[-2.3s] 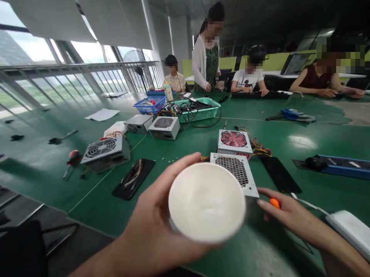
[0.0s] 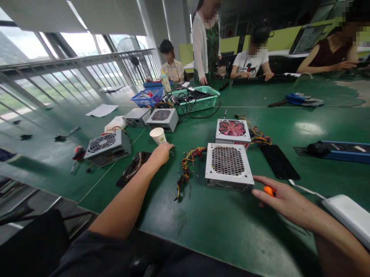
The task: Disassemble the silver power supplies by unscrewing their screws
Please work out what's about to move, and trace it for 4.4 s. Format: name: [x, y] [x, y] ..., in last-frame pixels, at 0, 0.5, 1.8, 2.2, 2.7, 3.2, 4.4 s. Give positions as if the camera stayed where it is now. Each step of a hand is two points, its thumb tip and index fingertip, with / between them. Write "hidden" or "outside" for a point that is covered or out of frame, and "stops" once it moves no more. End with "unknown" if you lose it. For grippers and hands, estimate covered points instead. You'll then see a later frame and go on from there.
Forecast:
orange and black screwdriver: [270, 192] [269, 192] [258, 141] [267, 142] [262, 148] [267, 133] [242, 138]
left hand: [167, 151]/[174, 147] [175, 155]/[182, 154] [179, 152]/[183, 151] [188, 157]/[195, 157] [185, 163]/[188, 162] [185, 161]/[184, 162] [181, 163]/[180, 165]
right hand: [252, 189]/[248, 177] [252, 190]/[246, 178] [233, 144]/[241, 134] [239, 144]/[247, 134] [240, 152]/[244, 140] [249, 137]/[252, 134] [230, 142]/[233, 139]

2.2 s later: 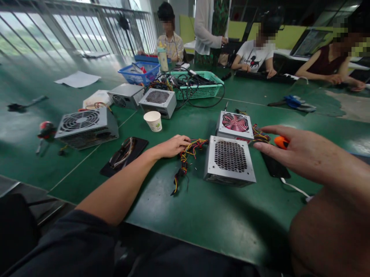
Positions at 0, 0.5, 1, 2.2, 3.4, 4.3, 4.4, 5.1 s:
orange and black screwdriver: [282, 142] [275, 148] [284, 133] [262, 135] [236, 157] [263, 142] [263, 142] [244, 136]
left hand: [187, 148]/[194, 149] [183, 154]/[186, 154] [184, 152]/[182, 153] [179, 154]/[177, 156] [208, 177]/[218, 156] [207, 177]/[216, 155] [208, 177]/[216, 155] [209, 179]/[217, 154]
right hand: [253, 142]/[258, 132] [253, 149]/[255, 137] [264, 135]/[265, 132] [249, 139]/[250, 135] [234, 163]/[226, 159] [254, 148]/[255, 141] [253, 147]/[254, 142] [236, 138]/[238, 116]

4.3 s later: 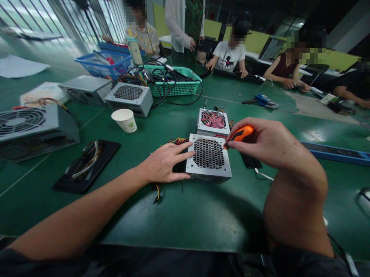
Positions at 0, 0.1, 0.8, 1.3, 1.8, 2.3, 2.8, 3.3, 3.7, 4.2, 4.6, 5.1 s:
orange and black screwdriver: [236, 138] [236, 138] [220, 132] [220, 134] [227, 139] [235, 142] [237, 129] [229, 129] [220, 134] [220, 136] [227, 131] [231, 128]
right hand: [229, 144]/[230, 137] [228, 143]/[229, 138] [212, 135]/[214, 112] [214, 138]/[213, 122] [220, 144]/[221, 137] [228, 147]/[228, 143] [228, 134]/[234, 121] [223, 133]/[225, 121] [215, 139]/[215, 127] [214, 139]/[216, 128] [221, 133]/[224, 127] [224, 129]/[230, 124]

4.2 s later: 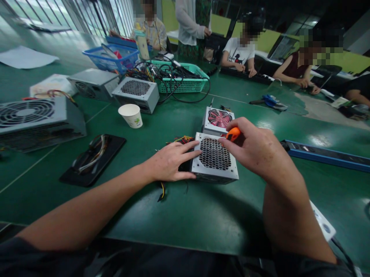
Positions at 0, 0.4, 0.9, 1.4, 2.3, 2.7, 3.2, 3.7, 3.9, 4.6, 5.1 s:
orange and black screwdriver: [230, 136] [238, 132] [243, 129] [245, 133] [231, 141] [230, 150] [233, 147] [244, 132] [242, 135] [238, 137] [222, 144]
right hand: [224, 139]/[226, 128] [231, 134]/[235, 127] [235, 130]/[241, 125] [236, 136]/[242, 127] [224, 146]/[228, 137] [224, 155]/[223, 146] [227, 153]/[226, 145] [235, 138]/[241, 124] [234, 141]/[237, 130] [231, 143]/[233, 133] [218, 147]/[220, 145]

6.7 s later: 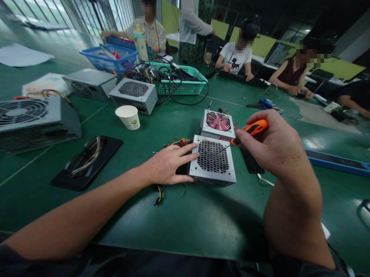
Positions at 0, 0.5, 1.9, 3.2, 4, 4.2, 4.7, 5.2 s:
orange and black screwdriver: [246, 132] [238, 140] [226, 167] [240, 152] [248, 155] [250, 155] [255, 155] [251, 158]
right hand: [238, 133]/[245, 124] [229, 142]/[234, 134] [225, 169]/[220, 172] [233, 157]/[231, 150] [239, 157]/[243, 150] [241, 157]/[247, 151] [244, 156]/[251, 150] [241, 160]/[248, 152]

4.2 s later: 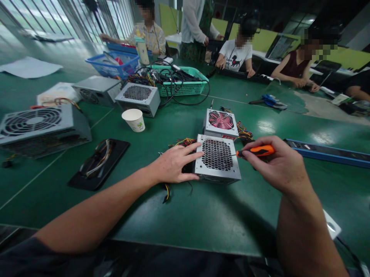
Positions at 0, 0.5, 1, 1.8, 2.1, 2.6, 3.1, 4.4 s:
orange and black screwdriver: [254, 152] [258, 151] [254, 154] [253, 147] [251, 147] [237, 128] [229, 131] [231, 131]
right hand: [244, 154]/[250, 148] [247, 152]/[255, 146] [244, 156]/[252, 148] [243, 150]/[261, 138] [238, 152]/[256, 136] [226, 129]/[236, 117] [217, 139]/[225, 118] [220, 138]/[226, 122]

